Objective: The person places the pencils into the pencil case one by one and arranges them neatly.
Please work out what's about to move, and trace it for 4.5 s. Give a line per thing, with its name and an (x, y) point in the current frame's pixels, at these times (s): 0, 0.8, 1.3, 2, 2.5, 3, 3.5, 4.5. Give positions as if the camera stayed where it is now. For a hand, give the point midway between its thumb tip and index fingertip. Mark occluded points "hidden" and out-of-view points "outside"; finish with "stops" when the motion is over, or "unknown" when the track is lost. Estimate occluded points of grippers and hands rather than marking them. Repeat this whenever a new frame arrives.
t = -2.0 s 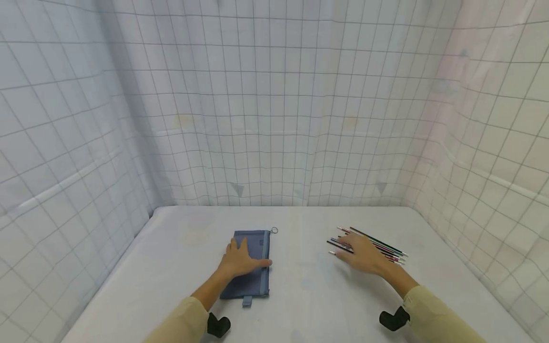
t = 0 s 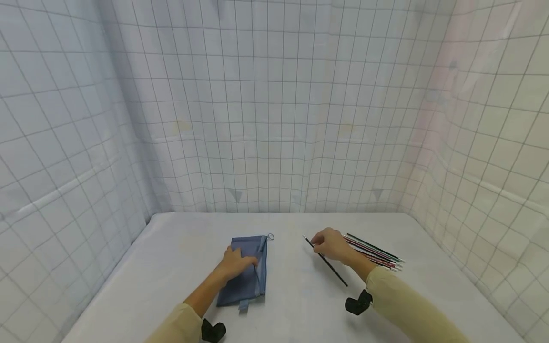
dark striped pencil: (327, 262) (281, 260) (265, 264) (262, 265) (257, 267) stops
right hand: (304, 246) (268, 242) (255, 246) (256, 247) (252, 250) (250, 249) (253, 247) (284, 237)

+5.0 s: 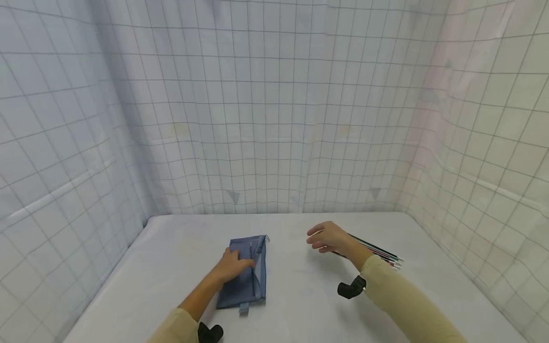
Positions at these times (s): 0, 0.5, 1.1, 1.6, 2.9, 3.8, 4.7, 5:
dark striped pencil: hidden (353, 260) (353, 260) (352, 260) (333, 249) (295, 254) (270, 268) (262, 268)
right hand: (299, 237) (315, 238) (334, 249) (338, 258) (319, 246) (280, 247) (259, 259) (251, 258)

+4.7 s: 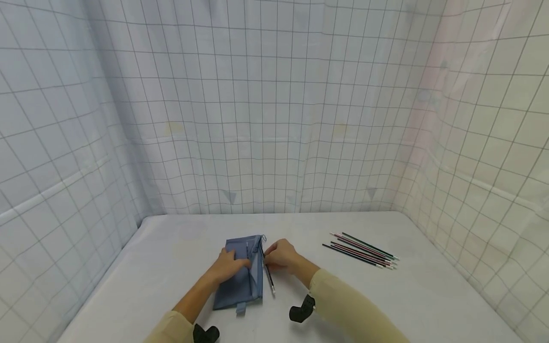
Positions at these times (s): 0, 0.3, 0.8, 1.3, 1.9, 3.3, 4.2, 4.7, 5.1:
dark striped pencil: (267, 268) (259, 268) (252, 267) (241, 270) stops
right hand: (255, 259) (248, 258) (245, 255) (243, 259) (244, 254) (284, 241) (331, 242) (334, 252) (333, 254)

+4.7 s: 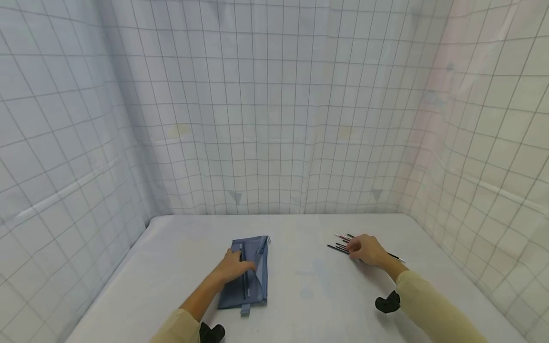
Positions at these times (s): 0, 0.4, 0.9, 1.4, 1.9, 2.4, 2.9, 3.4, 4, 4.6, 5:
dark striped pencil: (357, 256) (356, 257) (355, 258) (354, 254) (346, 252) (327, 251) (306, 256) (282, 262) (270, 270) (259, 269) (250, 269)
right hand: (339, 253) (338, 255) (337, 255) (336, 252) (328, 250) (309, 246) (289, 248) (268, 251) (259, 255) (250, 256) (246, 257)

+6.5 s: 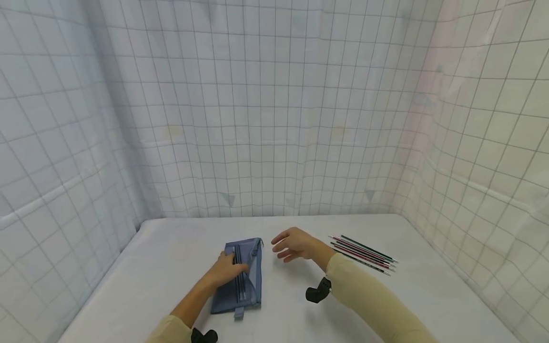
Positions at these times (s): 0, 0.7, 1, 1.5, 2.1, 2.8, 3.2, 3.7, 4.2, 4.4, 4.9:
dark striped pencil: (359, 261) (359, 261) (359, 261) (359, 261) (359, 261) (359, 261) (359, 261) (358, 259) (349, 254) (343, 252) (328, 252)
right hand: (265, 246) (283, 241) (295, 239) (312, 238) (330, 243) (343, 256) (343, 258) (341, 257) (332, 251) (327, 251) (312, 250)

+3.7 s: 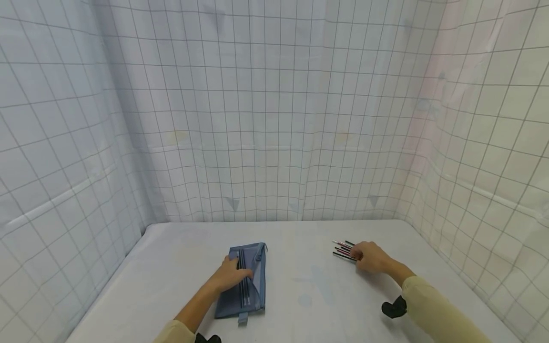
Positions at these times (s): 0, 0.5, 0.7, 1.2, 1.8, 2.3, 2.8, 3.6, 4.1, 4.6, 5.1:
dark striped pencil: (362, 264) (353, 259) (347, 257) (332, 257) (314, 257) (299, 260) (287, 267) (268, 278) (255, 275) (249, 275) (246, 275)
right hand: (345, 262) (336, 257) (331, 256) (315, 255) (298, 251) (283, 251) (272, 257) (254, 265) (249, 264) (244, 263) (244, 262)

